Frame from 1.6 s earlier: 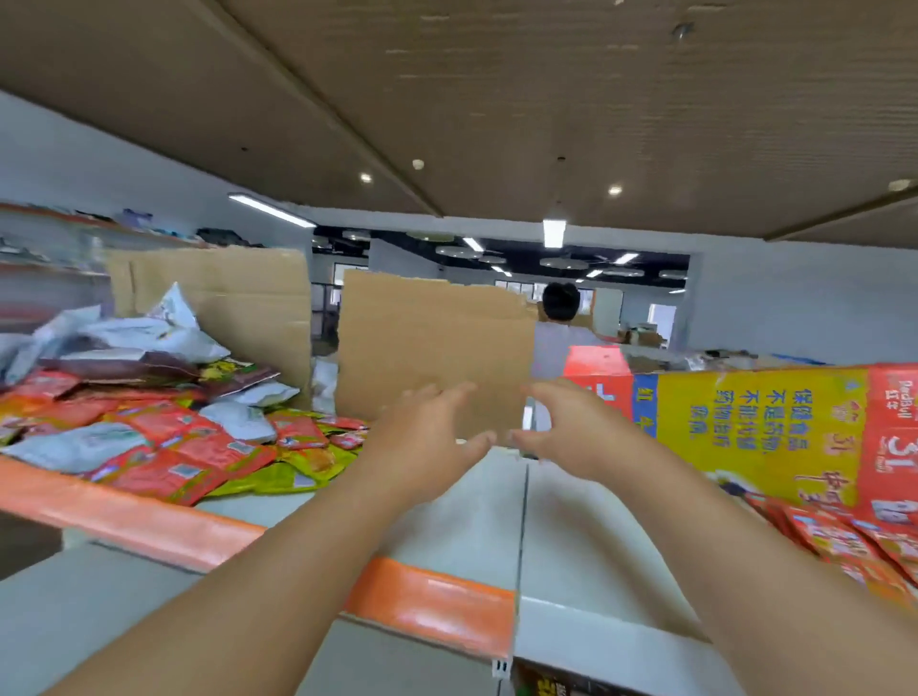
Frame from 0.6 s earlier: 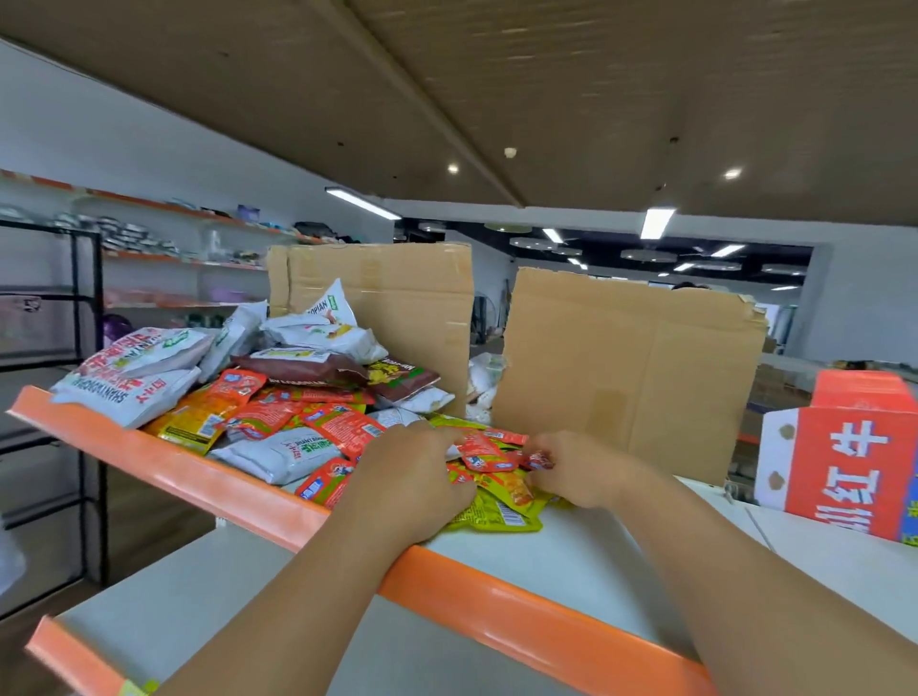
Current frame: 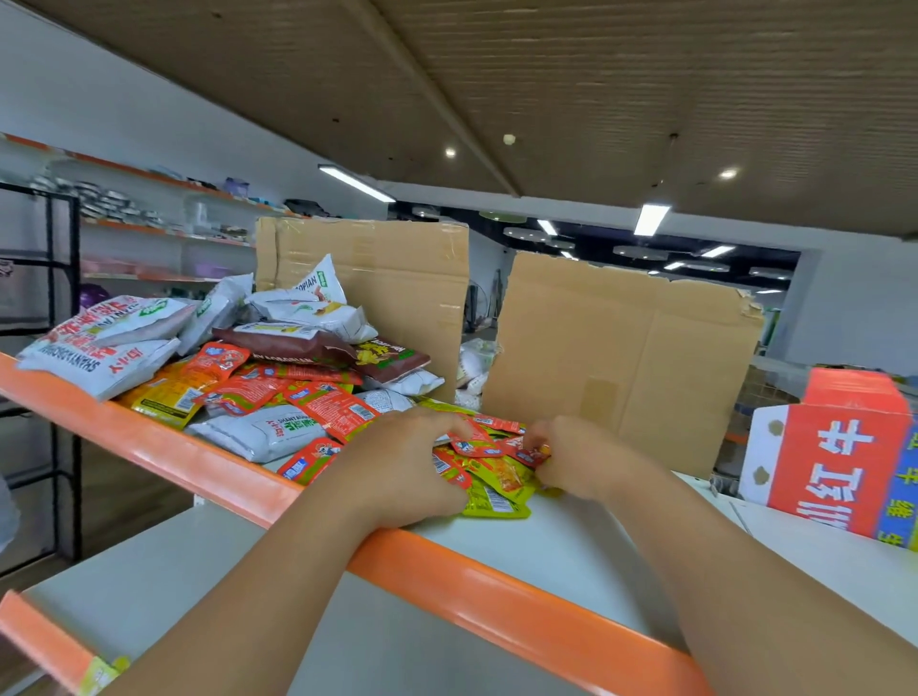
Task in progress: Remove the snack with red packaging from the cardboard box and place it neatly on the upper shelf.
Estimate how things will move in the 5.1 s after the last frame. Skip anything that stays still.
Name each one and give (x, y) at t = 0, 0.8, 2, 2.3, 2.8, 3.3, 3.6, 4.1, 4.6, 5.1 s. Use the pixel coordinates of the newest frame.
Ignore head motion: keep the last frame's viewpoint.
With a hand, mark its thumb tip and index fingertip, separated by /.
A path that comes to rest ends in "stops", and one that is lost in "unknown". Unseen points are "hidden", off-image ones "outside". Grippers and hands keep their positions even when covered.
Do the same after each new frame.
red konjac snack packet: (448, 471) (434, 436) (452, 478) (461, 477) (520, 465) (732, 475) (779, 535) (751, 533) (725, 544) (738, 563)
yellow snack packet: hidden (535, 415) (549, 502) (583, 505) (598, 483) (758, 533) (866, 566) (831, 550) (793, 539) (783, 534)
left hand: (458, 491)/(479, 436) (389, 362)/(393, 392) (480, 485)/(469, 433) (488, 497)/(489, 430) (513, 497)/(549, 429) (707, 492)/(775, 447) (753, 526)/(804, 499) (683, 498)/(737, 514) (670, 493)/(715, 520) (670, 488)/(700, 502)
right hand: (549, 474)/(532, 462) (585, 365)/(576, 376) (504, 481)/(517, 464) (538, 496)/(533, 437) (554, 478)/(550, 429) (832, 509)/(832, 498) (842, 520)/(839, 515) (838, 568)/(821, 534) (799, 549)/(792, 519) (752, 517)/(741, 488)

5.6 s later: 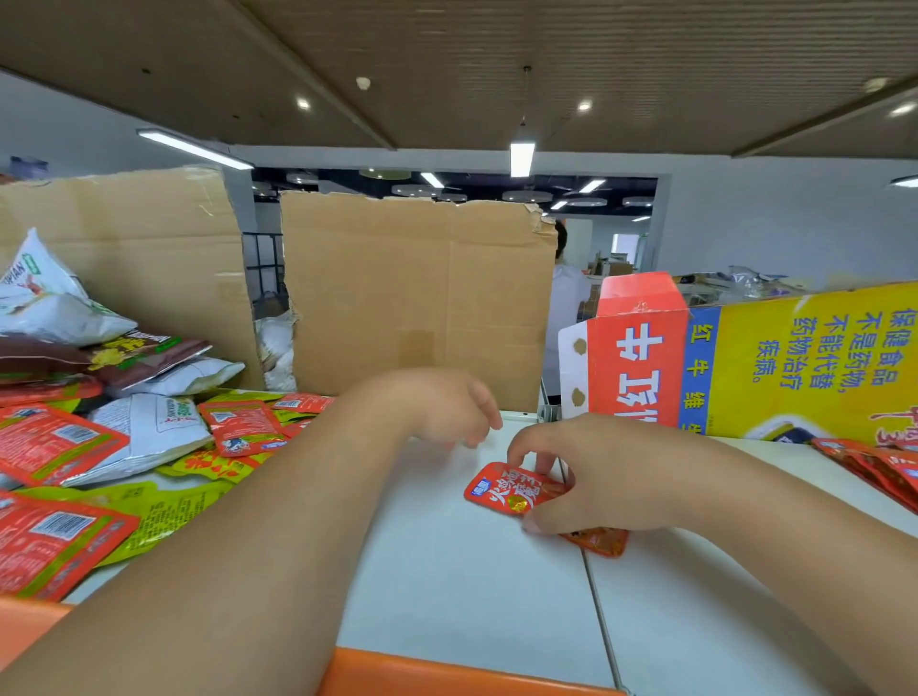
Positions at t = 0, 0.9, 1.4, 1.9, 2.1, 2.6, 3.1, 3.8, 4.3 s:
red konjac snack packet: (542, 507) (666, 351) outside outside outside outside outside outside hidden
left hand: (478, 427)/(502, 426) (574, 380)/(599, 355) outside outside outside outside outside outside (739, 394)/(737, 372)
right hand: (511, 520)/(500, 463) (650, 356)/(657, 323) outside outside outside outside outside outside (912, 409)/(881, 375)

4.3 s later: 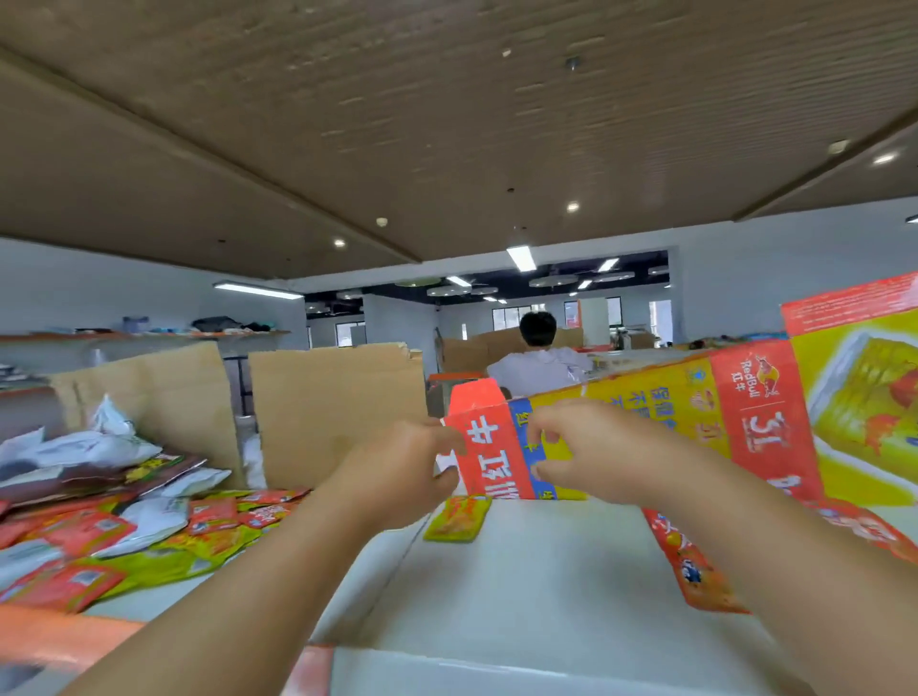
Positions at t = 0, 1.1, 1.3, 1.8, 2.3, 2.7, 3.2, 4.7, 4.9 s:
red konjac snack packet: hidden (187, 516) (178, 515) (180, 511) (184, 500) (208, 465) (227, 465) (262, 531) (261, 521)
red konjac snack packet: (65, 587) (65, 587) (65, 587) (65, 587) (49, 590) (81, 583) (124, 573) (149, 543) (143, 539)
left hand: (452, 464)/(467, 449) (154, 529)/(178, 514) (153, 534)/(178, 509) (152, 520)/(162, 521) (71, 580)/(107, 565) (102, 512)/(91, 516) (132, 568)/(164, 545) (164, 544)/(175, 512) (159, 537)/(170, 505)
right hand: (532, 464)/(530, 443) (183, 531)/(198, 512) (177, 537)/(190, 523) (190, 520)/(199, 526) (198, 491)/(202, 500) (246, 443)/(239, 452) (269, 435)/(255, 446) (239, 544)/(263, 514) (237, 530)/(258, 500)

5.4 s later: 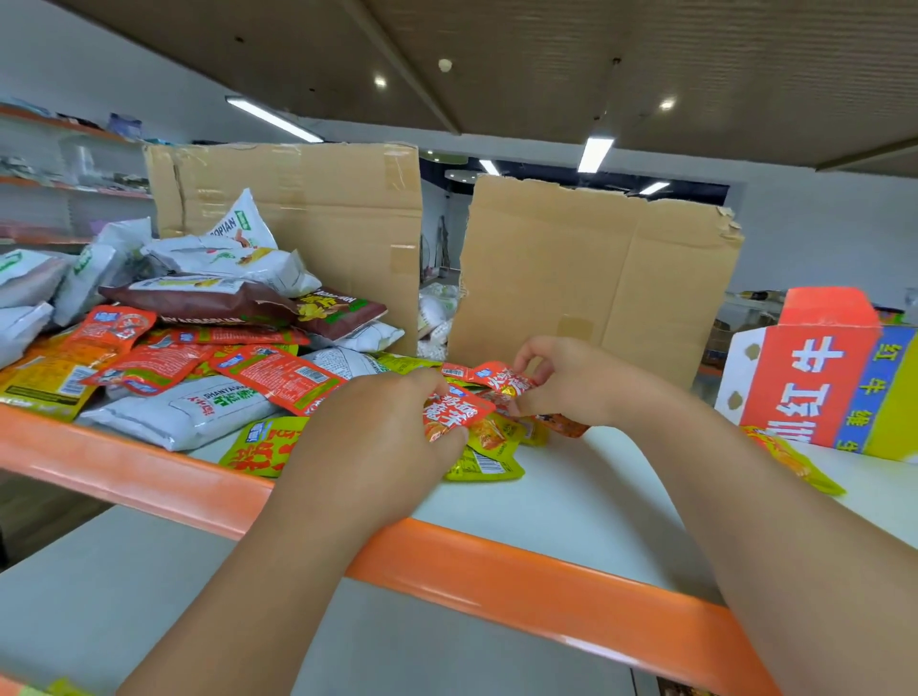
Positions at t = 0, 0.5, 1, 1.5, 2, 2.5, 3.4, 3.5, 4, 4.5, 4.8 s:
red konjac snack packet: (519, 393) (803, 359) outside outside outside outside outside outside hidden hidden hidden
red konjac snack packet: (450, 410) (609, 373) outside outside outside outside outside outside outside outside outside
left hand: (468, 416)/(450, 376) (637, 394)/(616, 356) outside outside outside outside outside outside outside outside outside
right hand: (503, 409)/(513, 376) (707, 367)/(709, 324) outside outside outside outside outside outside outside outside outside

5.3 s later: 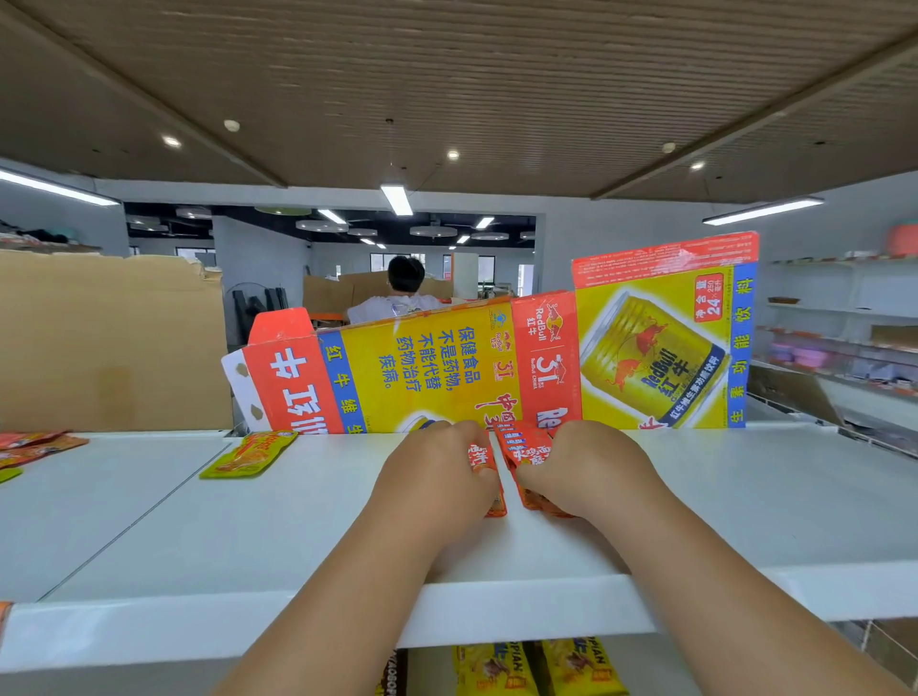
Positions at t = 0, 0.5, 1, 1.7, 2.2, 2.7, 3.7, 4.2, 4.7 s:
red konjac snack packet: (483, 465) (484, 465) (483, 465) (485, 465) (477, 487) hidden hidden hidden hidden
yellow snack packet: hidden hidden hidden hidden hidden hidden outside outside (4, 477)
left hand: (487, 454)/(490, 428) (490, 455)/(490, 428) (490, 458)/(490, 433) (490, 454)/(483, 427) (388, 430)/(372, 365) outside outside outside outside
right hand: (516, 460)/(547, 454) (509, 462)/(544, 453) (512, 463)/(547, 453) (502, 437)/(522, 423) (425, 407)/(439, 345) (30, 390)/(72, 366) outside outside outside/(1, 454)

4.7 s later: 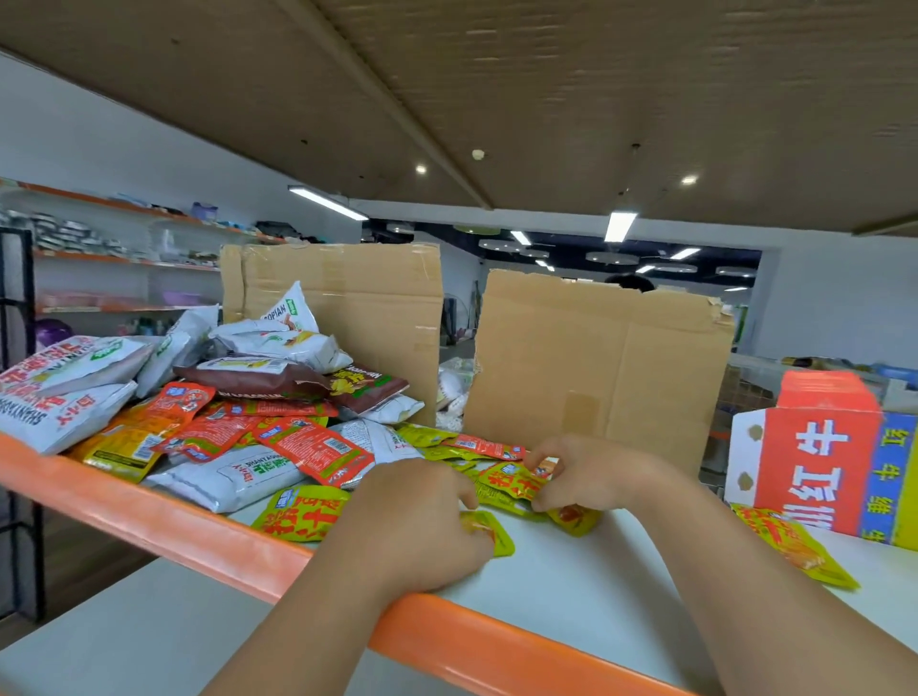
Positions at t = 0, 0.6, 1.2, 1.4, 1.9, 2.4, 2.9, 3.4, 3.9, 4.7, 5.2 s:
yellow snack packet: (485, 532) (481, 513) (491, 515) (489, 518) (494, 494) (668, 461) (810, 514) outside outside (915, 581) (916, 579)
yellow snack packet: (545, 497) (546, 494) (542, 501) (536, 497) (545, 466) (793, 481) outside outside outside outside outside
left hand: (487, 527)/(482, 491) (496, 531)/(494, 502) (512, 532)/(498, 493) (496, 535)/(509, 495) (501, 510)/(509, 472) (688, 474)/(678, 453) (889, 492)/(859, 475) outside outside/(915, 568) outside/(899, 553) outside/(899, 556)
right hand: (531, 505)/(525, 468) (533, 502)/(526, 466) (524, 510)/(516, 468) (519, 507)/(515, 467) (530, 476)/(534, 442) (762, 479)/(774, 447) (917, 519)/outside outside outside outside outside

